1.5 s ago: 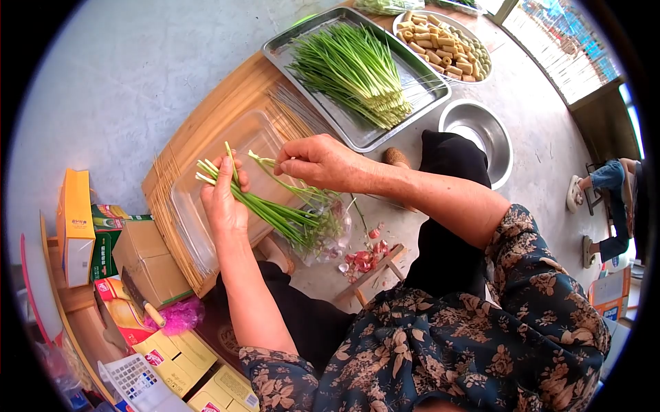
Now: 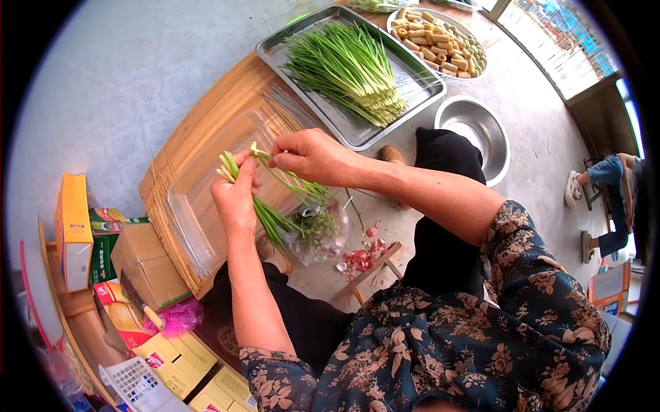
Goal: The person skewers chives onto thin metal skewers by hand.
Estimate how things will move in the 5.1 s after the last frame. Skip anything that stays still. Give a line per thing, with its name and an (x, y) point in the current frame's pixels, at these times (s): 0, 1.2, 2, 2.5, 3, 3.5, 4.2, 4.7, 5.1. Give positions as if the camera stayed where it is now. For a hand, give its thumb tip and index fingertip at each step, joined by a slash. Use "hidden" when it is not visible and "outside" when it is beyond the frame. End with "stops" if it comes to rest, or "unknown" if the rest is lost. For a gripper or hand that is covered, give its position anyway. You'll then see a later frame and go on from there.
bunch of green chives: (260, 211) (261, 209) (254, 209) (255, 210) (261, 215) (276, 220) (260, 211) (254, 205) (253, 204)
thin metal skewer: (270, 158) (268, 142) (266, 165) (267, 164) (271, 140) (273, 147) (272, 133) (269, 161) (268, 162)
left hand: (249, 158)/(251, 153) (241, 158)/(243, 155) (220, 159)/(223, 154) (227, 159)/(228, 156) (244, 158)/(252, 162) (283, 167)/(282, 181) (241, 158)/(242, 154) (222, 157)/(229, 150) (221, 157)/(229, 148)
right hand: (278, 161)/(278, 161) (272, 145)/(275, 152) (276, 171)/(273, 173) (276, 171)/(274, 171) (274, 147)/(276, 146) (275, 161)/(271, 156) (275, 139)/(278, 146) (277, 170)/(274, 168) (279, 170)/(275, 170)

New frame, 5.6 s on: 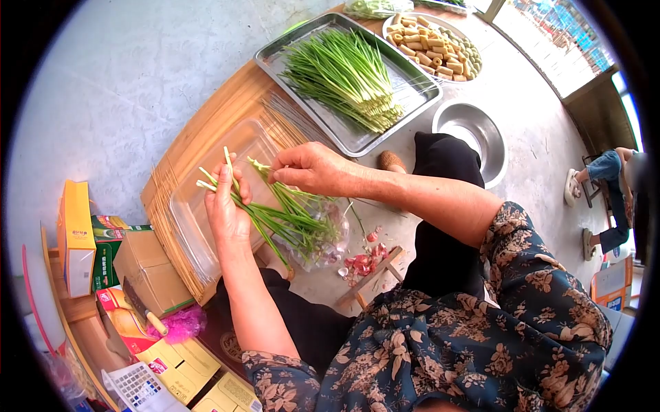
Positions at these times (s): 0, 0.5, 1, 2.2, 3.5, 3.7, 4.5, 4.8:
bunch of green chives: (255, 211) (268, 219) (271, 229) (261, 214) (256, 208) stops
thin metal skewer: (269, 170) (275, 162) (275, 156) (272, 149) (269, 173) stops
left hand: (224, 166)/(232, 157) (255, 167)/(259, 158) (264, 172)/(270, 176) (230, 165)/(237, 160) (221, 165)/(230, 162) stops
right hand: (279, 178)/(275, 178) (279, 168)/(277, 166) (280, 167)/(276, 162) (274, 155)/(275, 164) (279, 182)/(276, 185) stops

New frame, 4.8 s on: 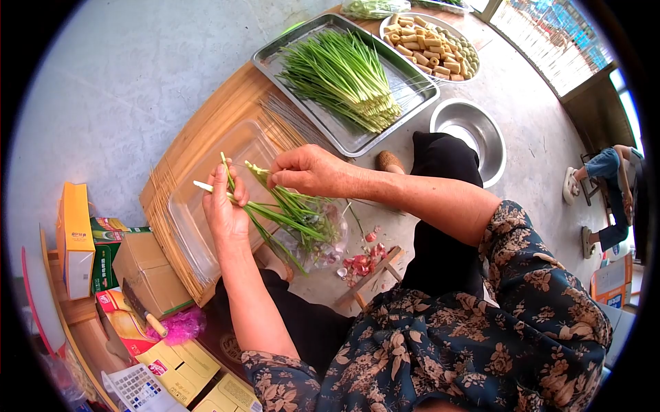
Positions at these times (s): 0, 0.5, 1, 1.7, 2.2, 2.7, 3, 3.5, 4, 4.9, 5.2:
bunch of green chives: (255, 208) (264, 216) (286, 191) (238, 247) (253, 227) (260, 214) (256, 218) (239, 227) (280, 206) (277, 215) (276, 216)
thin metal skewer: (269, 171) (272, 168) (271, 159) (268, 148) (260, 163) (270, 167) (269, 165) (280, 128) (270, 128) (283, 114) (281, 120)
left hand: (220, 166)/(228, 162) (249, 165)/(256, 166) (268, 172)/(260, 171) (270, 171)/(261, 166) (236, 160)/(234, 156) (263, 169)/(263, 161) (231, 166)/(238, 164) (266, 164)/(247, 137) (286, 170)/(265, 143) (271, 169)/(271, 167) (269, 169)/(269, 168)

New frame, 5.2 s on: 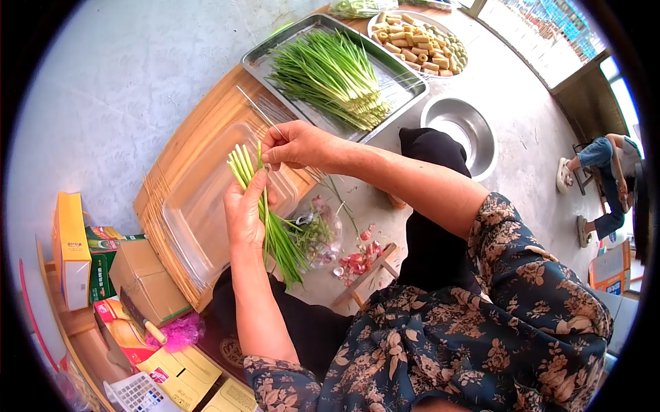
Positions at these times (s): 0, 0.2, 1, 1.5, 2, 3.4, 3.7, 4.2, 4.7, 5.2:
bunch of green chives: (269, 218) (269, 217) (268, 216) (256, 216) (241, 218) (241, 217) (245, 216) (252, 221) (265, 220) (248, 214)
thin metal skewer: (270, 122) (276, 119) (269, 122) (270, 126) (258, 168) (255, 177) (258, 176) (272, 135) (269, 147) (256, 169)
left hand: (260, 171)/(261, 171) (260, 172)/(260, 170) (259, 174)/(259, 168) (242, 173)/(240, 167) (215, 178)/(217, 172) (213, 177)/(216, 171) (223, 176)/(224, 172) (244, 174)/(245, 173) (259, 170)/(251, 165) (216, 174)/(219, 167)
right hand: (264, 158)/(266, 159) (265, 152)/(266, 152) (261, 157)/(263, 159) (271, 146)/(268, 157) (269, 172)/(257, 180) (278, 183)/(264, 189) (277, 183)/(265, 190) (272, 148)/(272, 146) (263, 160)/(267, 156) (268, 171)/(263, 178)

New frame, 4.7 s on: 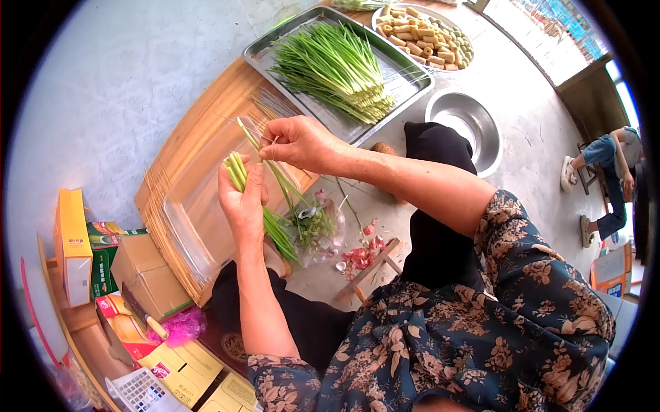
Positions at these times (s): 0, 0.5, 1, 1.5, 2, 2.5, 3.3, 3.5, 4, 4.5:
bunch of green chives: (266, 215) (249, 209) (248, 209) (248, 209) (248, 210) (251, 210) (273, 217) (276, 218) (271, 216) (252, 213)
thin metal skewer: (270, 140) (257, 163) (258, 172) (258, 172) (258, 172) (260, 170) (267, 145) (266, 149) (271, 143) (262, 161)
left hand: (260, 164)/(252, 159) (216, 169)/(219, 161) (210, 168)/(218, 162) (209, 169)/(217, 163) (209, 169)/(217, 163) (217, 167)/(222, 162) (265, 166)/(271, 170) (274, 166)/(279, 172) (263, 167)/(267, 166) (218, 167)/(225, 161)
right hand: (264, 154)/(269, 150) (270, 165)/(265, 172) (272, 175)/(267, 178) (273, 177)/(270, 182) (274, 177)/(270, 181) (273, 174)/(269, 178) (265, 158)/(266, 155) (261, 164)/(262, 161) (263, 156)/(266, 154) (267, 164)/(266, 174)

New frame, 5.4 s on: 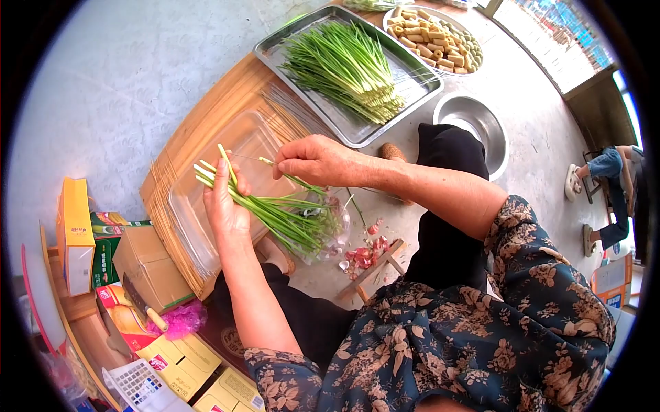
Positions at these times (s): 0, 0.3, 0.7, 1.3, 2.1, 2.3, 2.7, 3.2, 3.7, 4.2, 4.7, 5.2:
bunch of green chives: (256, 206) (257, 206) (257, 206) (255, 208) (267, 213) (275, 216) (279, 216) (280, 219) (262, 208) (256, 203) stops
thin metal skewer: (271, 163) (272, 162) (273, 161) (274, 160) (276, 155) (281, 147) (274, 141) (273, 139) (265, 136) (265, 163) stops
left hand: (221, 160)/(227, 154) (221, 159)/(228, 154) (222, 158)/(229, 154) (227, 159)/(227, 154) (254, 159)/(254, 154) (263, 158)/(264, 154) (267, 163)/(277, 165) (280, 164)/(287, 164) (231, 160)/(236, 153) (216, 159)/(222, 154) (206, 161)/(213, 154) (209, 161)/(215, 155)
right hand: (282, 169)/(280, 176) (284, 169)/(282, 178) (284, 170)/(282, 178) (284, 167)/(283, 174) (283, 161)/(283, 169) (284, 154)/(283, 160) (273, 151)/(271, 145) (268, 156)/(272, 159) (269, 143)/(269, 149) (275, 173)/(272, 174) (278, 174)/(277, 177) (280, 174)/(278, 179)

